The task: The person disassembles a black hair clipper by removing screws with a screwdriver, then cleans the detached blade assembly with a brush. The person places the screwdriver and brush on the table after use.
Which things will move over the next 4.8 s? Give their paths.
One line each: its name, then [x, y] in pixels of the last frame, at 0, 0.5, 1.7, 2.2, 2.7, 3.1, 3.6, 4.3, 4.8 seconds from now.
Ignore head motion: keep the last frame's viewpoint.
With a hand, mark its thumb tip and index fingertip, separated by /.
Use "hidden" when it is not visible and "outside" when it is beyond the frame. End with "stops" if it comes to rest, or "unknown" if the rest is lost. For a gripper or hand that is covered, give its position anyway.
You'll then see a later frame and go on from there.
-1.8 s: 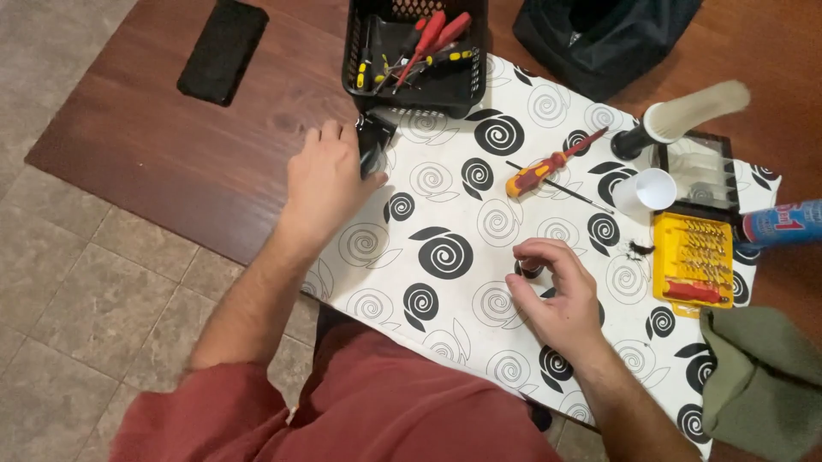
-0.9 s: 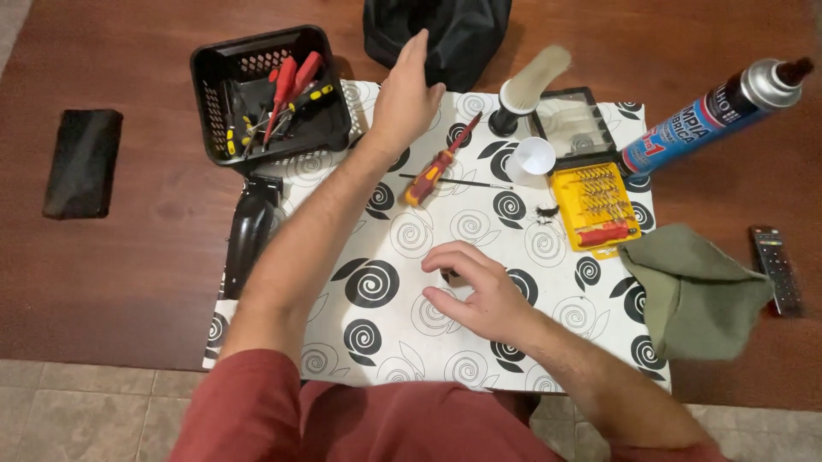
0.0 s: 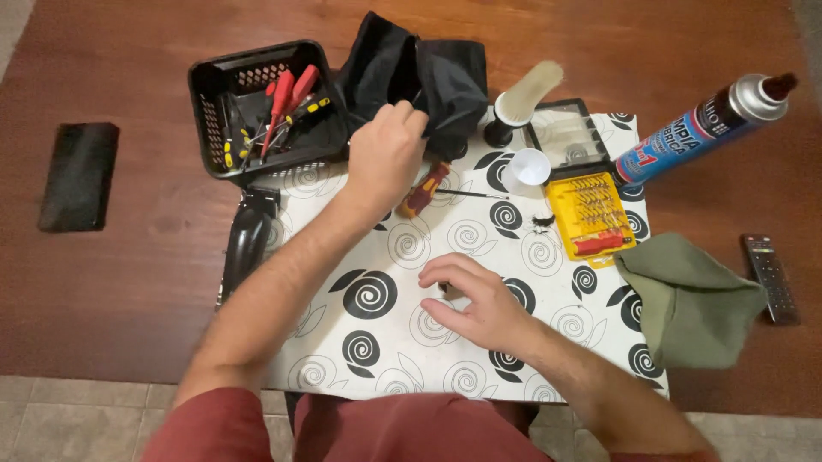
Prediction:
black fabric pouch: [414, 87] [411, 98] [413, 109] [413, 109] [415, 109] [412, 104] [418, 103] [400, 115] [426, 72]
left hand: [417, 142]/[417, 127] [415, 181]/[423, 164] [361, 121]/[366, 80] [357, 124]/[370, 83] [373, 137]/[382, 124] [420, 125]/[400, 115] [403, 113]/[392, 112] [361, 291]/[372, 261] [366, 227]/[340, 185]
right hand: [426, 301]/[421, 288] [445, 179]/[422, 147] [460, 181]/[441, 145] [469, 175]/[449, 143] [470, 174]/[452, 151] [477, 180]/[449, 146] [454, 177]/[443, 145] [448, 176]/[439, 148] [441, 170]/[449, 144]

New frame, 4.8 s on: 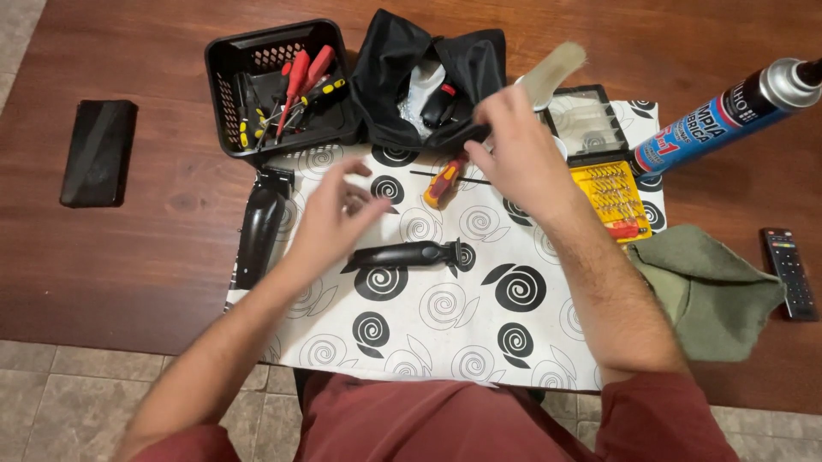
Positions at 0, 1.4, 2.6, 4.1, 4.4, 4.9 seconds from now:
black Kemei T-blade hair trimmer: [403, 255] [430, 243] [511, 194] [532, 225] stops
left hand: [390, 203]/[366, 161] [461, 257]/[452, 228] [512, 213]/[518, 135] [531, 257]/[549, 213] [524, 251]/[541, 216] [524, 249]/[558, 199]
right hand: [468, 148]/[477, 121] [474, 177]/[446, 159] [545, 185]/[468, 200] [548, 260]/[490, 222] [550, 254]/[488, 223] [541, 254]/[492, 225]

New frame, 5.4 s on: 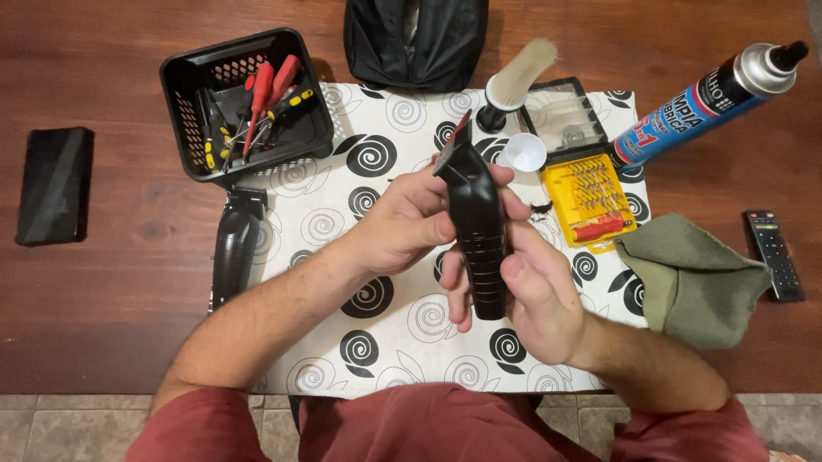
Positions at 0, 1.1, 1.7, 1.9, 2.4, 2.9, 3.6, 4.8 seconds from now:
black Kemei T-blade hair trimmer: [478, 225] [479, 225] [480, 227] [482, 227] [481, 228] [484, 226] [480, 215] [386, 214]
large red and yellow screwdriver: [438, 158] [438, 158] [438, 158] [438, 158] [438, 158] [438, 158] [438, 158] [451, 139]
left hand: [454, 234]/[507, 178] [451, 210]/[512, 166] [451, 212]/[514, 166] [453, 209]/[515, 168] [453, 210]/[514, 168] [458, 205]/[514, 167] [451, 194]/[504, 178] [406, 226]/[402, 190]
right hand: [508, 258]/[456, 245] [474, 283]/[485, 203] [465, 289]/[485, 203] [464, 289]/[486, 207] [468, 291]/[489, 209] [477, 286]/[486, 204] [498, 248]/[468, 194] [460, 151]/[445, 126]

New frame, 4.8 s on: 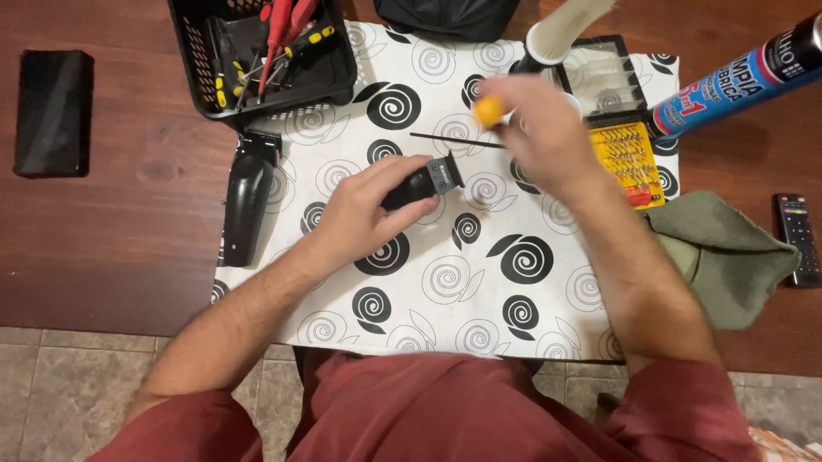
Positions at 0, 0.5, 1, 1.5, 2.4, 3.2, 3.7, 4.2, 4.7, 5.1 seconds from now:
black Kemei T-blade hair trimmer: [411, 189] [414, 192] [420, 195] [419, 197] [411, 191] [330, 194] [308, 204] [298, 200] stops
large red and yellow screwdriver: [492, 110] [588, 111] [573, 118] [563, 135] [473, 116] [420, 136] stops
left hand: [431, 203]/[430, 164] [428, 205]/[428, 170] [429, 205]/[428, 173] [429, 208]/[427, 175] [424, 202]/[423, 165] [353, 196]/[337, 159] [329, 204]/[304, 175] [320, 203]/[290, 174] stops
right hand: [494, 123]/[480, 94] [618, 108]/[666, 50] [600, 118]/[643, 62] [576, 130]/[616, 97] [477, 132]/[502, 135] [409, 153]/[401, 147] [321, 77]/[308, 68] [304, 83]/[300, 82] [284, 99]/[246, 95] [268, 118]/[286, 99]

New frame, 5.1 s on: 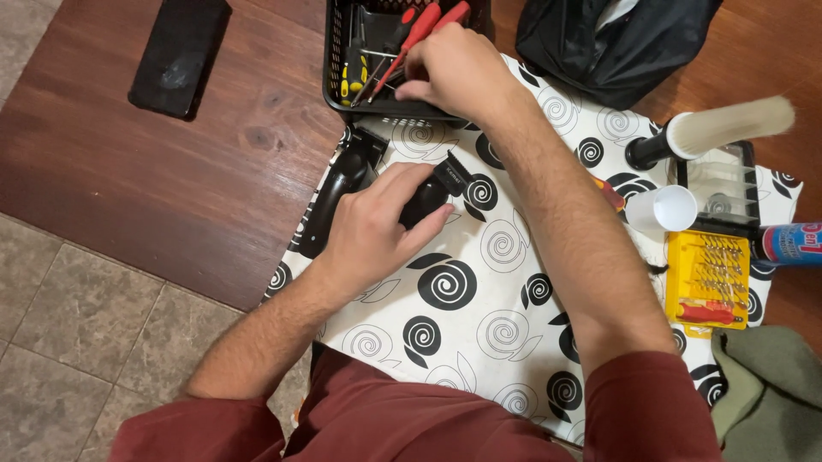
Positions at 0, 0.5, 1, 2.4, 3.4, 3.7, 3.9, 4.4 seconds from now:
black Kemei T-blade hair trimmer: [426, 198] [428, 196] [441, 198] [478, 222] [468, 219] [479, 234] [489, 242] [491, 247]
small black and red screwdriver: [424, 73] [473, 58] [557, 114] [579, 217] [569, 211] [581, 228] [587, 248] [584, 245]
left hand: [448, 204]/[431, 168] [448, 203]/[431, 166] [459, 203]/[449, 167] [484, 230]/[487, 197] [473, 231]/[477, 194] [487, 245]/[492, 214] [496, 253]/[503, 223] [498, 258]/[505, 231]
right hand: [397, 99]/[420, 86] [470, 68]/[451, 60] [554, 121]/[542, 99] [597, 224]/[587, 203] [589, 234]/[568, 213] [600, 225]/[600, 211] [600, 262]/[607, 240] [595, 238]/[607, 218]

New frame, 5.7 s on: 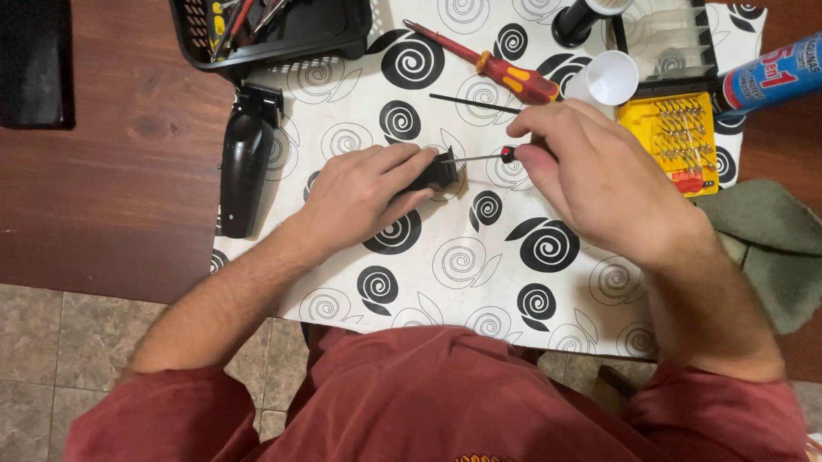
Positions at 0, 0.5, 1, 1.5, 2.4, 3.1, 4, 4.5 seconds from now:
black Kemei T-blade hair trimmer: [423, 177] [423, 176] [420, 174] [419, 173] [419, 165] [418, 160] [424, 161] [414, 151]
small black and red screwdriver: [511, 154] [509, 141] [530, 147] [516, 142] [514, 135] [511, 129] [520, 118] [544, 118]
left hand: [432, 189]/[431, 154] [430, 187]/[431, 154] [428, 186]/[429, 150] [427, 186]/[428, 150] [424, 179]/[433, 140] [424, 175]/[432, 136] [429, 174]/[436, 135] [419, 164]/[426, 126]
right hand: [523, 156]/[522, 126] [517, 155]/[509, 128] [517, 141]/[521, 99] [506, 144]/[525, 123] [516, 143]/[508, 118] [523, 135]/[510, 108] [520, 118]/[527, 94] [554, 100]/[531, 97]

